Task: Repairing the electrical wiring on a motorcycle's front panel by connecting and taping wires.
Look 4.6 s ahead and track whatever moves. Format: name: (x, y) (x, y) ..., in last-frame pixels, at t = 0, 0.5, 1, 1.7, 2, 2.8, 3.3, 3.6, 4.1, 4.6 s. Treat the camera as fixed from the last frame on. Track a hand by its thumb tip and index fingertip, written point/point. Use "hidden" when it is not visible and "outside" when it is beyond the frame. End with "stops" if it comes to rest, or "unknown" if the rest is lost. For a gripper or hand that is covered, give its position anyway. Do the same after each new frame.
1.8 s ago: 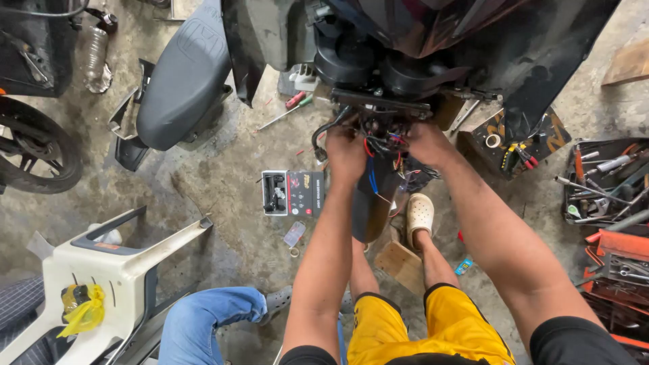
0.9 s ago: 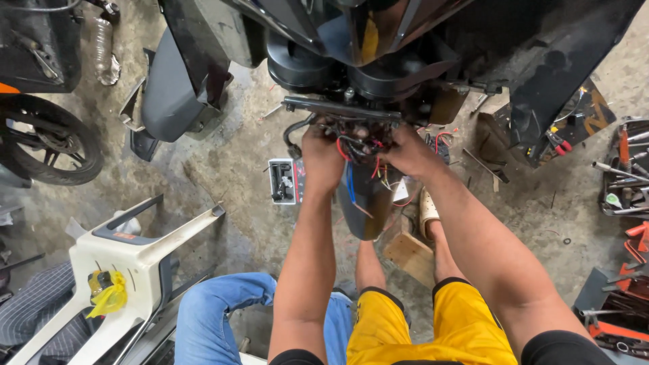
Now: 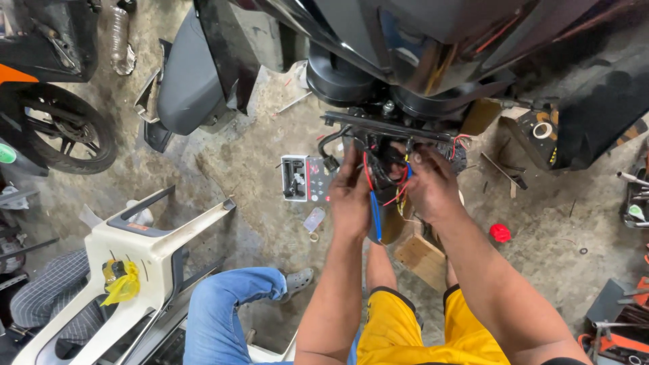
bundle of colored wires: (387, 174) (398, 173) (398, 174) (404, 167) (407, 172) (379, 178) (384, 175) (392, 179) (399, 182) (413, 181)
left hand: (372, 166)/(353, 143) (381, 158)/(369, 135) (369, 174)/(350, 151) (367, 188)/(356, 176) (382, 216)/(385, 192) (383, 217)/(377, 201) (379, 198)/(377, 194) (390, 207)/(384, 196) (390, 205)/(378, 190) (407, 206)/(407, 196)
right hand: (411, 154)/(404, 153) (418, 137)/(420, 134) (417, 147)/(421, 143) (447, 160)/(434, 154) (450, 179)/(450, 163) (388, 210)/(402, 189) (399, 230)/(415, 193) (425, 210)/(424, 203) (434, 203)/(431, 199) (442, 205)/(442, 199)

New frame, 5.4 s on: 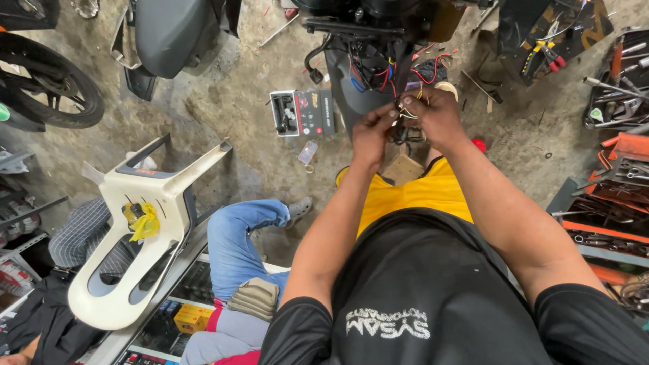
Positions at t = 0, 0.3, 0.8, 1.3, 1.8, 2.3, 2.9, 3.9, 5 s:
left hand: (398, 112)/(395, 104) (392, 107)/(390, 102) (396, 105)/(396, 100) (390, 107)/(390, 103) (394, 111)/(393, 108) (407, 108)/(405, 104) (384, 88)/(381, 79) (396, 108)/(397, 107) (393, 109)/(397, 110)
right hand: (404, 97)/(402, 95) (399, 100)/(401, 94) (397, 105)/(398, 100) (396, 102)/(399, 95) (416, 92)/(408, 94) (411, 102)/(410, 85) (413, 111)/(414, 96) (402, 103)/(405, 96) (398, 131)/(396, 135)

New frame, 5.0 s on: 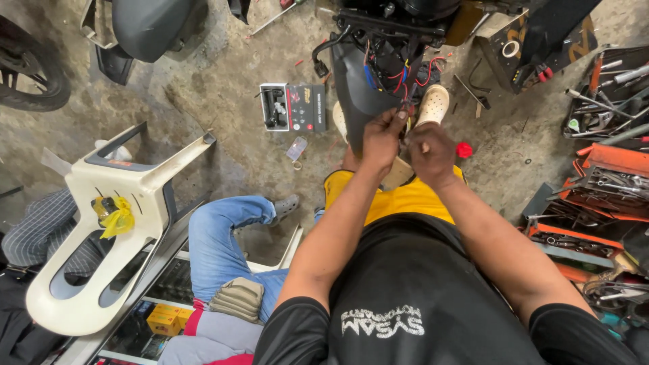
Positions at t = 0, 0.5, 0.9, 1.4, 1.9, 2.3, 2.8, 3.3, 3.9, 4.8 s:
left hand: (403, 110)/(406, 112) (390, 112)/(395, 119) (395, 114)/(400, 115) (405, 113)/(404, 111) (392, 112)/(394, 114) (397, 123)/(391, 115) (383, 117)/(385, 121) (395, 116)/(399, 114) (394, 113)/(392, 115) (396, 119)/(395, 117)
right hand: (410, 134)/(408, 138) (395, 106)/(390, 109) (395, 102)/(398, 109) (407, 134)/(409, 130) (406, 107)/(401, 116) (392, 109)/(394, 104) (401, 105)/(400, 105) (397, 103)/(398, 100) (393, 105)/(395, 102) (387, 98)/(389, 103)

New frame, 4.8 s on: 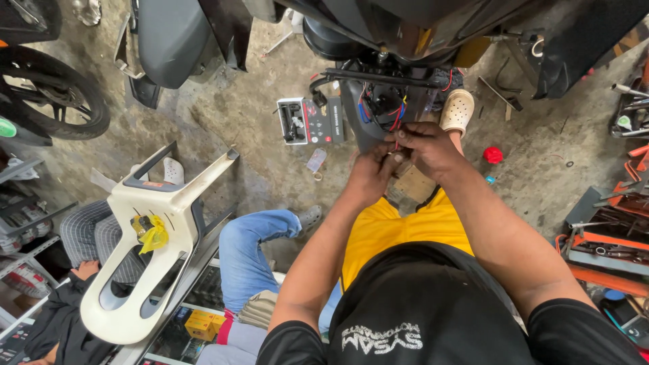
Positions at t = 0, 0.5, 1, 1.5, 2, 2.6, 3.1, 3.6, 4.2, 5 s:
roll of black electrical tape: (537, 48) (537, 48) (537, 48) (537, 48) (554, 51) (489, 174) (418, 144) (418, 139) (418, 130) (404, 149)
bundle of colored wires: (389, 120) (392, 119) (384, 116) hidden hidden (394, 122) (406, 116) (405, 111) (404, 116) (393, 115)
left hand: (402, 153)/(402, 149) (394, 156)/(392, 142) (389, 152)/(387, 144) (480, 143)/(456, 128) (483, 134)/(463, 119) (403, 143)/(403, 137) (406, 147)/(406, 140) (411, 147)/(411, 143) (399, 148)/(408, 155) (395, 148)/(397, 143)
right hand: (392, 131)/(394, 136) (395, 130)/(398, 139) (383, 133)/(384, 133) (517, 87)/(524, 83) (558, 49)/(561, 60) (499, 170)/(490, 166) (425, 146)/(427, 145) (420, 145)/(418, 142) (407, 138)/(399, 129) (408, 165)/(404, 160)

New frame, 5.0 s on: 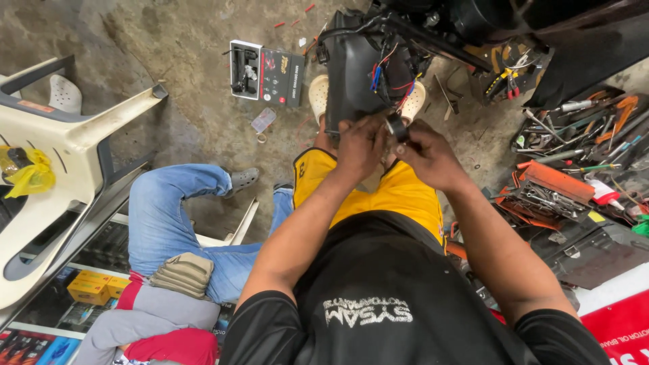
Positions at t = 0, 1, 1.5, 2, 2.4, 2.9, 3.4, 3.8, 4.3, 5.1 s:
roll of black electrical tape: (396, 128) (380, 122) (419, 121) (375, 119) (388, 115) (428, 128) (375, 116) (393, 110) (393, 120) (421, 93)
left hand: (388, 125)/(389, 120) (388, 134)/(388, 143) (389, 127)/(395, 127) (399, 120)/(400, 142) (396, 126)/(397, 136) (396, 121)/(404, 119) (395, 119)/(405, 129) (408, 123)/(412, 118) (403, 124)/(405, 121) (404, 113)/(413, 118)
right hand: (395, 144)/(391, 139) (419, 128)/(420, 107) (420, 131)/(426, 128) (388, 116)/(381, 106) (420, 128)/(417, 105) (425, 146)/(435, 135) (398, 106)/(391, 112) (419, 107)/(412, 103) (398, 142)/(394, 108) (425, 106)/(422, 106)

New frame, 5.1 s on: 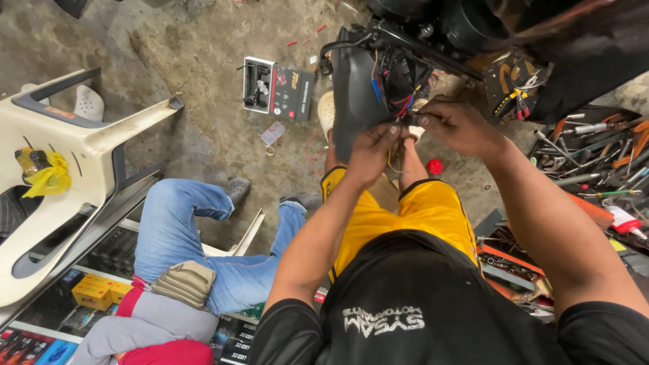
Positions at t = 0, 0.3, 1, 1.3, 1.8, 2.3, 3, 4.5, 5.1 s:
roll of black electrical tape: (419, 107) (385, 122) (426, 119) (431, 104) (394, 126) (406, 127) hidden hidden (482, 236)
bundle of colored wires: (396, 103) (398, 107) (398, 99) (402, 104) (401, 100) (405, 98) (403, 104) (403, 92) (391, 86)
left hand: (401, 127)/(411, 132) (400, 134)/(406, 139) (394, 124)/(401, 122) (402, 122)/(409, 127) (422, 127)/(422, 124) (408, 130)/(408, 122) (406, 120)/(414, 126) (414, 109)/(403, 121) (407, 104)/(396, 106)
right hand: (422, 121)/(420, 121) (398, 126)/(393, 113) (415, 134)/(430, 128) (424, 106)/(416, 111) (404, 110)/(408, 116) (409, 147)/(410, 131) (421, 108)/(424, 117) (409, 97)/(421, 113) (467, 236)/(471, 220)

